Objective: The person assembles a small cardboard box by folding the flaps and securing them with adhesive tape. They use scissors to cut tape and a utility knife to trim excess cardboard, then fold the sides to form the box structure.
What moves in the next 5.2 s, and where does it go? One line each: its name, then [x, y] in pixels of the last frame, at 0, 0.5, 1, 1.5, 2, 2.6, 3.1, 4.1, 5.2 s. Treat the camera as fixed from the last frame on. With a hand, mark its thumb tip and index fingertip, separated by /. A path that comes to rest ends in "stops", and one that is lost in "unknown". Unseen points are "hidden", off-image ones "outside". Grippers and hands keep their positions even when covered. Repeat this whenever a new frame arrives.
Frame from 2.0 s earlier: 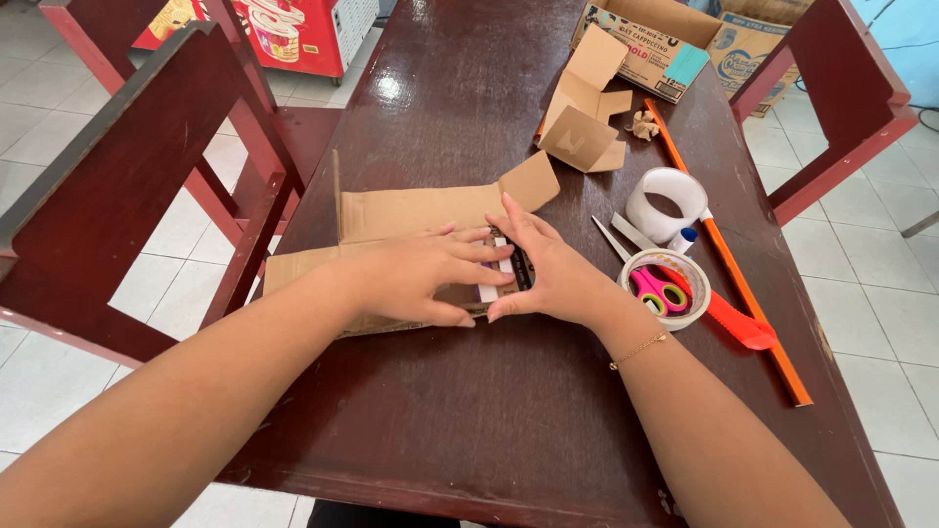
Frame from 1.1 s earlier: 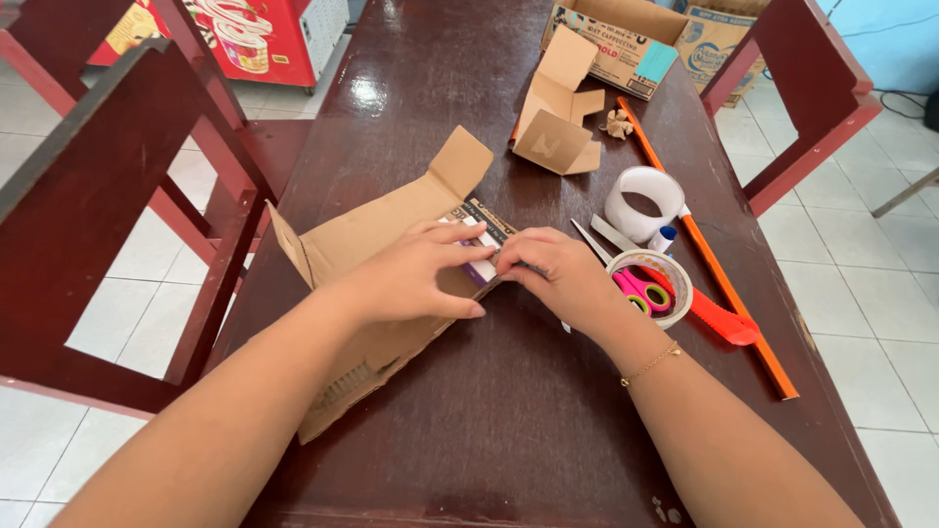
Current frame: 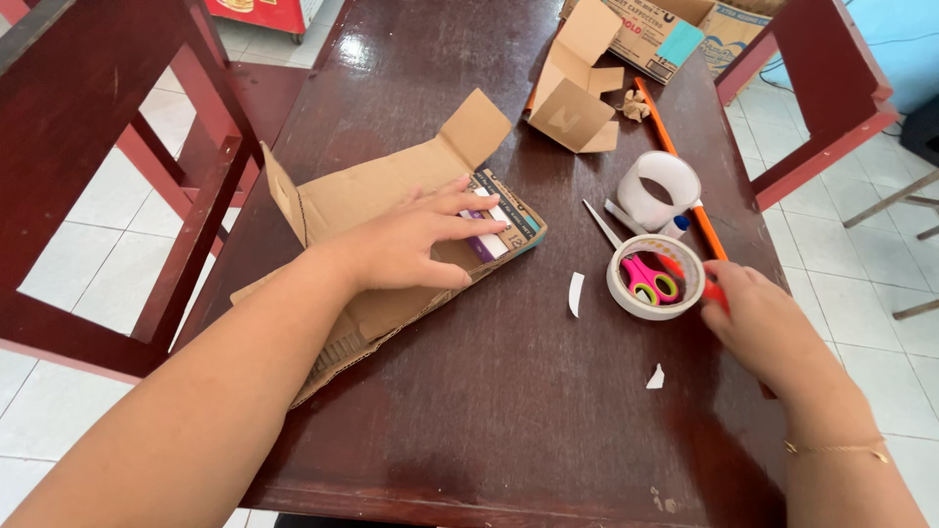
orange utility knife: [697, 282] [680, 319] [557, 339] [555, 339] [553, 339] [551, 340] [549, 340] [535, 334] [524, 328]
right hand: [710, 301]/[706, 265] [696, 379]/[709, 314] [595, 419]/[577, 341] [598, 413]/[575, 337] [601, 413]/[578, 336] [598, 416]/[575, 340] [596, 419]/[571, 338] [581, 403]/[550, 325] [571, 397]/[537, 317]

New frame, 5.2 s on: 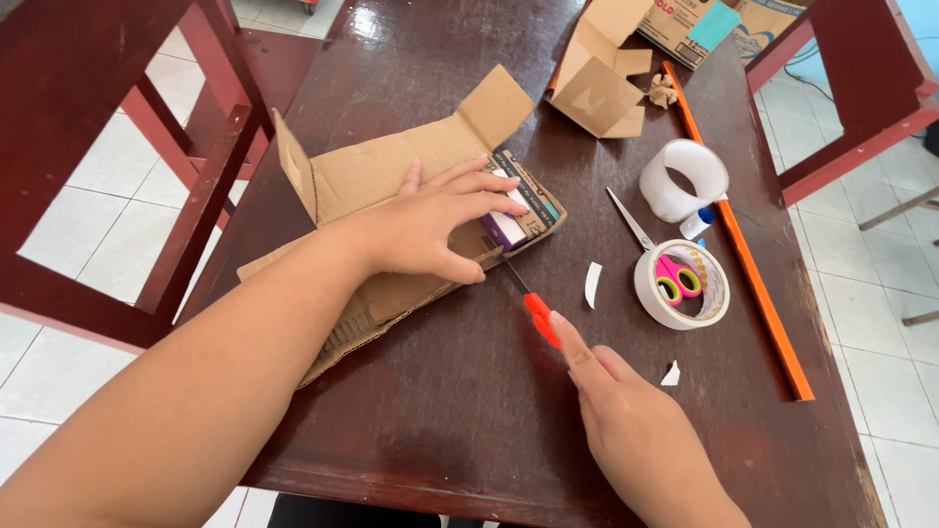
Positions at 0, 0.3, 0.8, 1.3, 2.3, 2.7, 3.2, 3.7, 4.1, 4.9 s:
unfolded brown cardboard box: [406, 230] [407, 230] [408, 231] [408, 232] [413, 238] [421, 279] [433, 301] [453, 315] stops
small purple and white box: [502, 217] [503, 218] [505, 219] [506, 220] [506, 224] [504, 221] [500, 227] [488, 237] [484, 227] [472, 227]
orange utility knife: [544, 318] [557, 337] [555, 334] [544, 321] [608, 231] stops
right hand: [585, 391]/[556, 307] [604, 407]/[572, 327] [602, 404]/[569, 326] [590, 391]/[559, 311] [527, 305]/[531, 271] [518, 311]/[537, 263] [537, 273]/[542, 246] [527, 262]/[526, 229] [531, 249]/[540, 209] [489, 217]/[466, 191]

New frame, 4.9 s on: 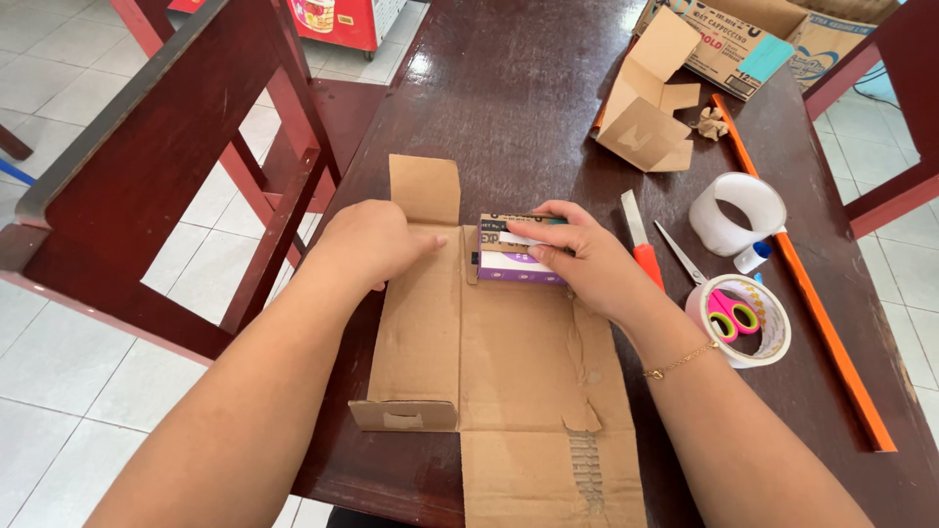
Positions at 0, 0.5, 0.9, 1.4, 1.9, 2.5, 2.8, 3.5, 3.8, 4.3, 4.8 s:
unfolded brown cardboard box: [502, 345] [535, 343] [529, 345] [526, 355] [514, 382] [504, 390] [508, 387] [546, 376] [555, 384] [521, 290] [561, 228]
small purple and white box: [518, 264] [520, 271] [518, 272] [513, 280] [491, 302] [492, 297] [492, 297] [501, 286] [500, 302] [454, 224] [490, 215]
left hand: [444, 241]/[393, 262] [482, 209]/[471, 224] [486, 215]/[490, 209] [491, 226]/[505, 213] [480, 243]/[510, 229] [481, 234]/[516, 228] [482, 230]/[515, 225] [481, 279]/[520, 223] [450, 348]/[532, 223] [411, 267]/[457, 158] [492, 267]/[461, 159]
right hand: [535, 254]/[512, 229] [534, 256]/[512, 235] [533, 260]/[526, 240] [528, 266]/[539, 211] [506, 284]/[525, 226] [554, 270]/[582, 288] [535, 305]/[557, 282] [546, 282]/[532, 247] [559, 282]/[537, 248] [648, 200]/[615, 195] [664, 191]/[689, 161]

